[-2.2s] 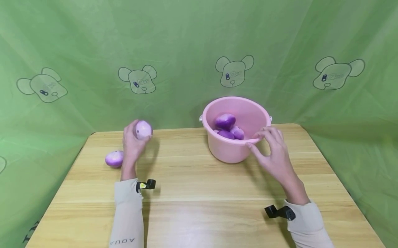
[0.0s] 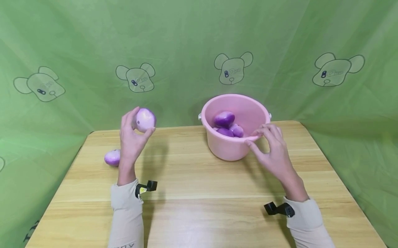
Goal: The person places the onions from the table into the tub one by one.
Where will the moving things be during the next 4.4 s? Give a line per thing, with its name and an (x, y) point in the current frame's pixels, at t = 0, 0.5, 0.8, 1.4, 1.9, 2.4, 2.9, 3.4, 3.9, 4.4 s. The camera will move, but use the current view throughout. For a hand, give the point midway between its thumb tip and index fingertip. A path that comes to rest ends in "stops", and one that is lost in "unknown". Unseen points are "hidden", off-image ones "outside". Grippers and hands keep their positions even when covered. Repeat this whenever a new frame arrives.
purple and white onion: (146, 120) (147, 119) (147, 119) (150, 118) (153, 118) (156, 118) (158, 118) (164, 119) (165, 118) (167, 118)
left hand: (157, 119) (158, 119) (159, 118) (162, 117) (165, 117) (167, 117) (170, 117) (175, 118) unknown

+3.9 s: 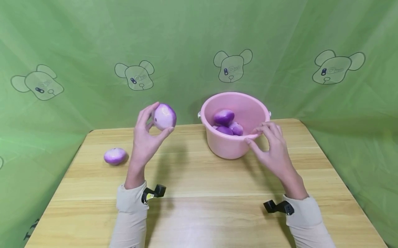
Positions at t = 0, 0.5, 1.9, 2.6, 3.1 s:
purple and white onion: (165, 117) (166, 116) (184, 115) (200, 109) (222, 109)

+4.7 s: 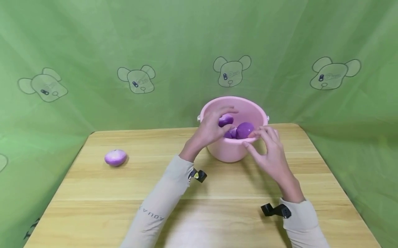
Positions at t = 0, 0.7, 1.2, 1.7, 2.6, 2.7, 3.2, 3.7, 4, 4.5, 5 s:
left hand: (245, 120) (235, 120) (222, 123) (205, 129) (169, 126) (167, 126) (157, 127) (150, 130) (147, 132) (140, 135) (134, 141)

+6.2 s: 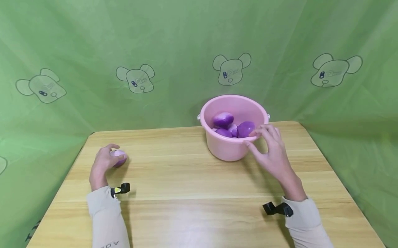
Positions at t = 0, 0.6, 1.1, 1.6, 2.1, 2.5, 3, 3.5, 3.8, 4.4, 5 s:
purple and white onion: (118, 158) (121, 156) (123, 153) (124, 151) (123, 150) (123, 150) (124, 149) (124, 149) (125, 148) (128, 147) (131, 145)
left hand: (133, 151) (135, 152) (137, 149) (138, 147) (138, 145) (138, 145) (139, 144) (139, 143) (140, 143) (142, 142) (145, 139)

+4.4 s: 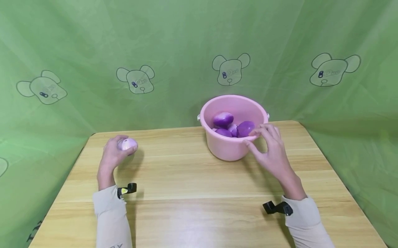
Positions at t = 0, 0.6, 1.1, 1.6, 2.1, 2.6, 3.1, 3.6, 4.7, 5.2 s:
purple and white onion: (129, 145) (131, 143) (132, 140) (134, 137) (136, 133) (137, 130) (141, 128) (143, 125) (151, 123) (155, 122)
left hand: (142, 142) (145, 140) (146, 137) (149, 134) (150, 130) (151, 127) (155, 126) (156, 122) (164, 121) (168, 121)

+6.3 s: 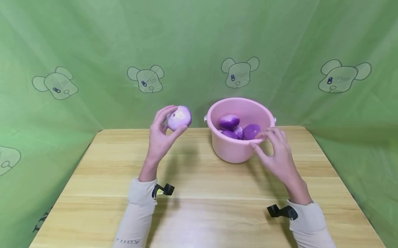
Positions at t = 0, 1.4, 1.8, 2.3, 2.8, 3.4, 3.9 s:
purple and white onion: (179, 118) (198, 118) (204, 117) (209, 116) (216, 118) (223, 120) (228, 126)
left hand: (191, 118) (211, 117) (217, 116) (222, 115) (229, 117) (236, 119) (239, 120)

